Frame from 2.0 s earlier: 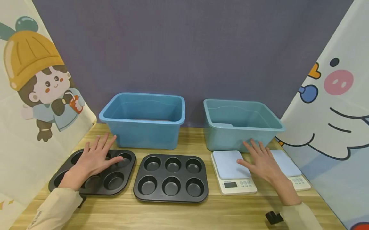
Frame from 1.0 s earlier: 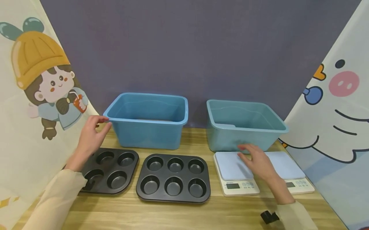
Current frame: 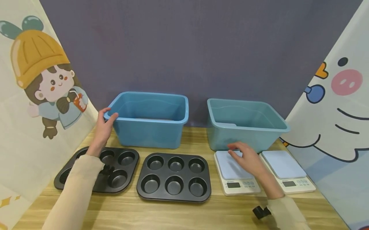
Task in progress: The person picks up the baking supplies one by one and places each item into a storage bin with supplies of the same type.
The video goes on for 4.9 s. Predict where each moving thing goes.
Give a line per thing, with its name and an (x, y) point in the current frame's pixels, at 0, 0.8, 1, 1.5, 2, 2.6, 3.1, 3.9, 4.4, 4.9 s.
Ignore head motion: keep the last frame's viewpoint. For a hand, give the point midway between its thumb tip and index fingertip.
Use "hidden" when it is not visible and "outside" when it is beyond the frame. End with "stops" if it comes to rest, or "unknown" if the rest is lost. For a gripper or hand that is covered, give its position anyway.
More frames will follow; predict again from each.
right hand: (231, 150) (222, 149) (220, 148) (213, 149) (205, 152) (198, 157) (196, 160) (193, 157) (192, 153) (191, 151)

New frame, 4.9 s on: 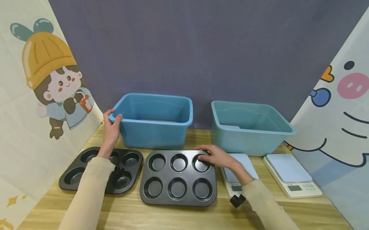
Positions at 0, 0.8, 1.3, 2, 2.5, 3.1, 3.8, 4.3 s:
black six-cup muffin tray: (179, 176) (180, 169) (180, 156) (177, 134) (175, 119) (171, 104) (166, 92) (164, 87)
right hand: (197, 154) (200, 146) (203, 134) (204, 113) (203, 98) (199, 83) (193, 70) (188, 64)

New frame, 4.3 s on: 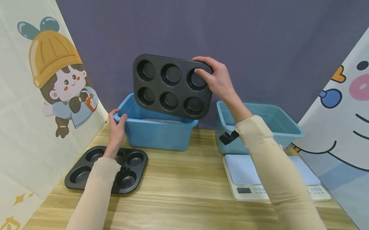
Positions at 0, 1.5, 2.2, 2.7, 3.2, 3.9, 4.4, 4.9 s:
black six-cup muffin tray: (171, 87) (160, 112) (156, 117) (158, 116) (161, 120) stops
right hand: (195, 64) (173, 95) (176, 106) (176, 109) (177, 105) (180, 106) (179, 108) (176, 114)

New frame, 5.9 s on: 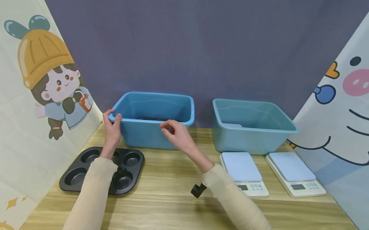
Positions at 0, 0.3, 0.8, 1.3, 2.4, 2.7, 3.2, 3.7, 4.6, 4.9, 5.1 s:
black six-cup muffin tray: (104, 169) (104, 169) (104, 169) (104, 169) (104, 169) (105, 169) (121, 169) (130, 165) (135, 166) stops
right hand: (162, 129) (159, 134) (156, 140) (153, 149) (139, 164) (138, 166) (147, 161) (154, 153) (160, 151) (161, 151) (163, 151)

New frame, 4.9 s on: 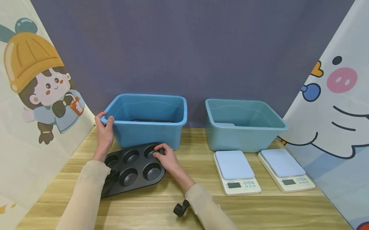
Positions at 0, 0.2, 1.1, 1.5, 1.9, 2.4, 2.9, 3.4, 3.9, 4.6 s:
black six-cup muffin tray: (129, 168) (131, 168) (144, 163) (150, 161) (156, 153) (157, 139) (155, 124) (152, 111) (152, 100) (155, 87)
right hand: (155, 152) (156, 152) (170, 143) (175, 140) (184, 133) (190, 120) (189, 103) (183, 87) (180, 76) (179, 65)

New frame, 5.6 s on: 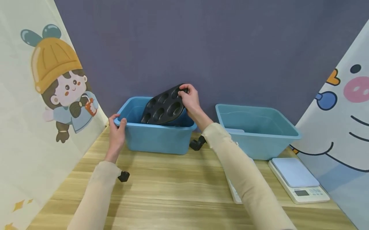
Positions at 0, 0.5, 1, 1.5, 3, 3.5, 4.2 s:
black six-cup muffin tray: (162, 106) (160, 109) (162, 113) (162, 117) (160, 123) stops
right hand: (180, 89) (178, 92) (177, 95) (174, 101) (172, 118) (173, 112) (182, 110)

